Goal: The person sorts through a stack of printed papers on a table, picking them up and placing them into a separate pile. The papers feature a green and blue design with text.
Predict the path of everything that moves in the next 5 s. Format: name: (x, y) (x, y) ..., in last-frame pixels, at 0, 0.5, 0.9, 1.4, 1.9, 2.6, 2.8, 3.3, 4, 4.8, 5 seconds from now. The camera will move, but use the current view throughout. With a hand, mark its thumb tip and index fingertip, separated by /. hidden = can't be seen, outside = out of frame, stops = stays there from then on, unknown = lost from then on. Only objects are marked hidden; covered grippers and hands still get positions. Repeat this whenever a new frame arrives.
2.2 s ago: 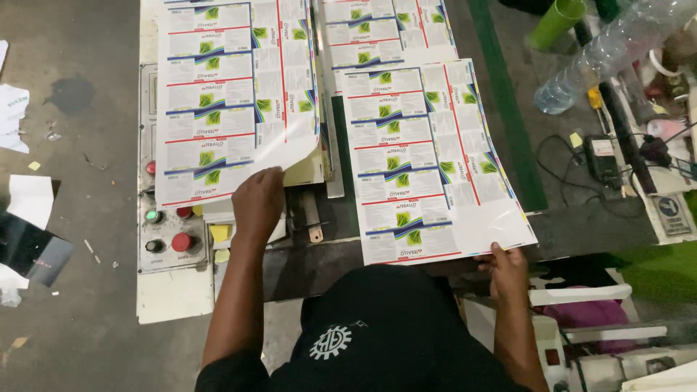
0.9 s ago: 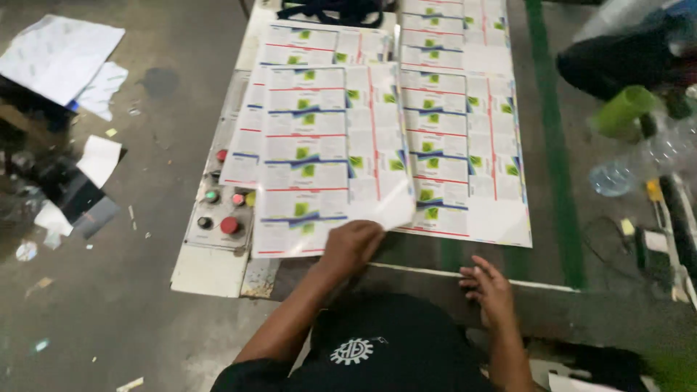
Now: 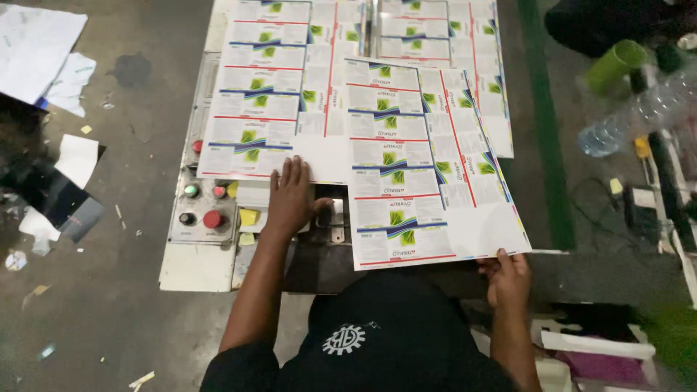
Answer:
printed label sheet: (428, 163) (485, 169) (491, 166) (473, 156) (465, 17) stops
printed label sheet: (283, 87) (291, 84) (304, 100) (303, 101) (310, 121) (384, 164) (422, 160) (461, 171) (468, 170) (494, 47) (494, 47)
printed label sheet: hidden hidden hidden hidden (278, 80) (278, 80) (278, 80) (291, 88) (304, 101) (301, 112) (312, 131)
left hand: (329, 198)/(306, 163) (302, 173)/(303, 170) (314, 179)/(315, 177) (320, 188)/(318, 187) (335, 202)/(336, 191) (358, 208)/(356, 194) (324, 178)/(315, 163) (314, 186)/(305, 169) (321, 189)/(318, 188) (319, 190)/(317, 184) (349, 206)/(346, 200)
right hand: (501, 251)/(500, 244) (523, 267)/(522, 259) (522, 270)/(522, 263) (514, 258)/(513, 252) (500, 246)/(506, 233) (462, 238)/(457, 234) (490, 243)/(489, 237) (514, 262)/(513, 256) (513, 265)/(512, 257) (503, 240)/(501, 232) (486, 243)/(486, 232)

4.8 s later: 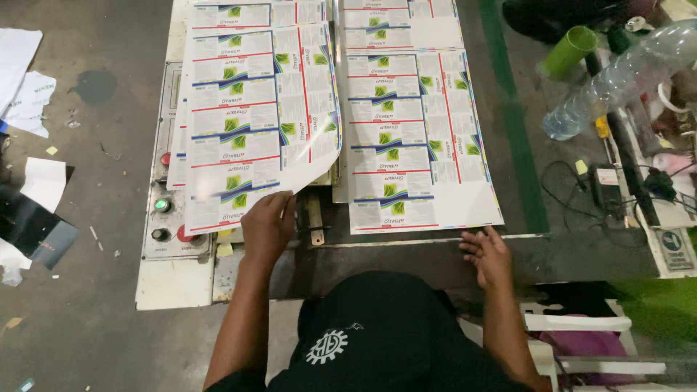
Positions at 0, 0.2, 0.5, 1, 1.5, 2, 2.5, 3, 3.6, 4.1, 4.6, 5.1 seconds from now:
printed label sheet: (264, 125) (275, 145) (324, 179) (382, 182) (434, 191) (456, 190) (470, 178) (438, 153) (468, 40) stops
printed label sheet: hidden hidden (268, 104) (268, 104) (268, 104) (302, 118) (331, 132) (300, 144) (304, 190) (409, 171) (448, 174) (442, 177)
printed label sheet: hidden hidden hidden hidden hidden hidden hidden hidden (243, 127) (243, 127) (262, 110) (276, 124)
left hand: (293, 200)/(290, 195) (324, 215)/(321, 208) (390, 247)/(387, 238) (326, 203)/(326, 193) (304, 202)/(290, 182) (291, 184)/(291, 182) (301, 209)/(299, 205) (284, 198)/(281, 193) (384, 260)/(385, 247) (325, 215)/(323, 201) (289, 184)/(289, 180) (305, 191)/(301, 187)
right hand: (480, 234)/(478, 226) (464, 239)/(464, 228) (411, 244)/(401, 232) (455, 243)/(451, 235) (496, 262)/(495, 252) (502, 265)/(500, 257) (476, 250)/(473, 245) (469, 218)/(465, 218) (393, 242)/(384, 237) (468, 236)/(467, 226) (491, 247)/(491, 238) (485, 255)/(484, 248)

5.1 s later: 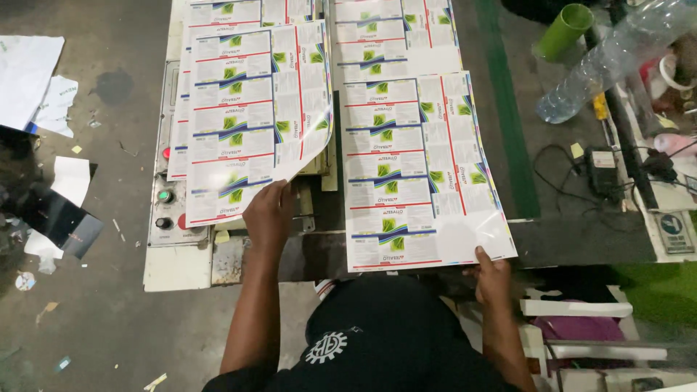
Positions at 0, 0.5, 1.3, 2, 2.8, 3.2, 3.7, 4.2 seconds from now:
printed label sheet: (423, 171) (414, 158) (381, 22) stops
printed label sheet: (259, 122) (258, 126) (338, 158) (414, 166) (423, 166) (417, 167) (409, 141) (381, 29)
printed label sheet: hidden hidden (237, 87) (237, 87) (252, 108) (252, 122) (252, 127) (308, 163)
left hand: (288, 187)/(284, 184) (283, 187)/(279, 182) (402, 247)/(400, 228) (299, 195)/(278, 168) (288, 182)/(284, 184) (298, 196)/(295, 188) (301, 191)/(299, 185) (389, 236)/(390, 223)
right hand: (479, 249)/(479, 241) (469, 226)/(470, 219) (411, 227)/(404, 225) (489, 238)/(487, 231) (491, 245)/(490, 238) (485, 248)/(483, 241) (472, 216)/(470, 210) (407, 232)/(400, 222)

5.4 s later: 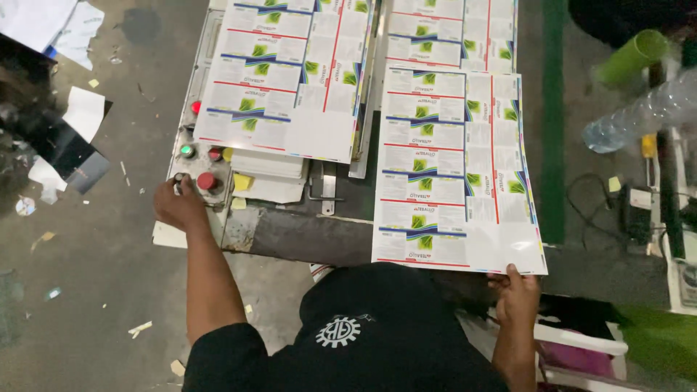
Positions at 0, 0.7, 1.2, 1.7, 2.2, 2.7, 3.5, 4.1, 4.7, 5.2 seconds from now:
printed label sheet: (455, 169) (467, 168) (477, 149) (499, 12) (499, 12) (499, 12) (499, 12) (499, 12) (499, 12) hidden
printed label sheet: (285, 68) (285, 68) (326, 57) (402, 123) (403, 148) (464, 163) (471, 168) (460, 137) (486, 26) (486, 26)
printed label sheet: hidden hidden hidden (324, 55) (324, 55) (324, 55) (357, 69) (347, 90) (388, 147) (431, 157)
left hand: (188, 179)/(178, 182) (330, 172)/(313, 139) (308, 151)/(312, 147) (375, 201)/(375, 195) (395, 213)/(396, 203) (332, 171)/(312, 133) (327, 157)/(327, 153) (333, 170)/(331, 167) (413, 236)/(410, 228) (345, 164)/(344, 153)
right hand: (511, 266)/(513, 257) (504, 263)/(503, 255) (494, 230)/(491, 224) (460, 236)/(459, 224) (447, 230)/(443, 223) (501, 251)/(500, 244) (504, 265)/(503, 258) (488, 224)/(487, 220) (430, 235)/(422, 227) (480, 238)/(477, 231)

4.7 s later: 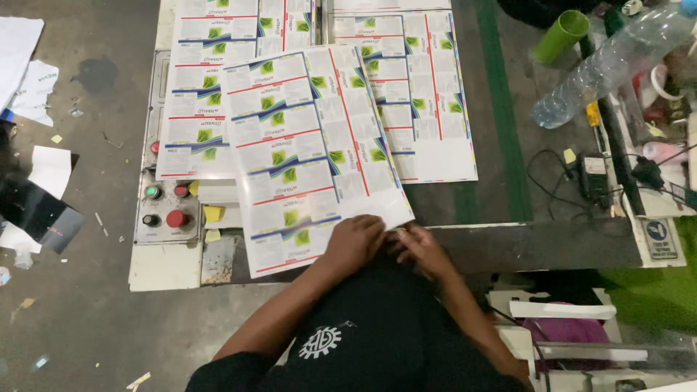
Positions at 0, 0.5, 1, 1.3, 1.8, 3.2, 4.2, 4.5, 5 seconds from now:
printed label sheet: (314, 158) (370, 160) (416, 164) (416, 163) (408, 160) (399, 43) stops
printed label sheet: (218, 82) (218, 82) (218, 82) (241, 87) (255, 109) (351, 161) (418, 166) (413, 165) (401, 135)
printed label sheet: hidden hidden hidden hidden hidden (233, 84) (241, 91) (251, 98) (255, 116)
left hand: (383, 237)/(380, 231) (308, 180)/(306, 169) (292, 186)/(279, 166) (270, 159)/(267, 157) (294, 190)/(291, 186) (328, 196)/(326, 187) (273, 165)/(271, 168) (287, 172)/(283, 172) (303, 192)/(300, 189)
right hand: (402, 233)/(395, 227) (450, 228)/(446, 222) (483, 243)/(481, 235) (482, 248)/(482, 239) (472, 245)/(470, 237) (443, 229)/(438, 224) (487, 252)/(484, 246) (482, 253)/(479, 247) (469, 213)/(468, 209)

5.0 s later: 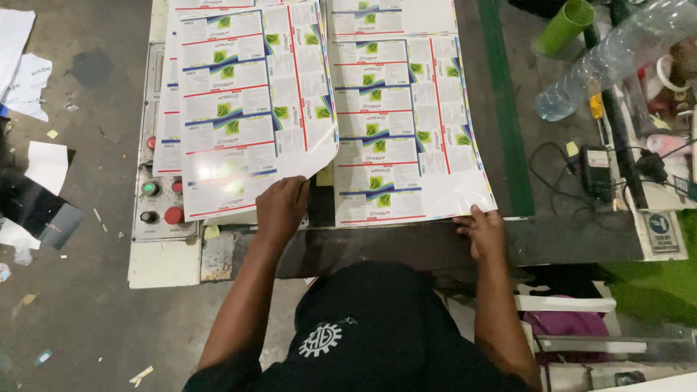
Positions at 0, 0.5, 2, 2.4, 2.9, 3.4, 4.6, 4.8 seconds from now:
printed label sheet: (408, 128) (393, 3) (393, 3) (393, 3) (393, 3) (393, 3) hidden hidden
printed label sheet: (257, 107) (300, 138) (422, 159) (415, 160) (409, 124) (397, 17) stops
printed label sheet: hidden (199, 77) (241, 86) (257, 111) (262, 114) (312, 148) (420, 158) (419, 159)
printed label sheet: hidden hidden hidden hidden hidden (223, 73) (223, 73) (237, 75)
left hand: (306, 184)/(303, 182) (371, 219)/(371, 212) (277, 155)/(274, 153) (304, 183)/(300, 183) (307, 186)/(305, 185) (385, 224)/(380, 221) (281, 178)/(278, 166) (271, 163)/(271, 165)
right hand: (474, 205)/(472, 201) (423, 224)/(417, 213) (489, 240)/(487, 233) (483, 241)/(480, 235) (470, 203)/(468, 197) (414, 227)/(405, 218) (491, 239)/(490, 233) (492, 242)/(489, 235)

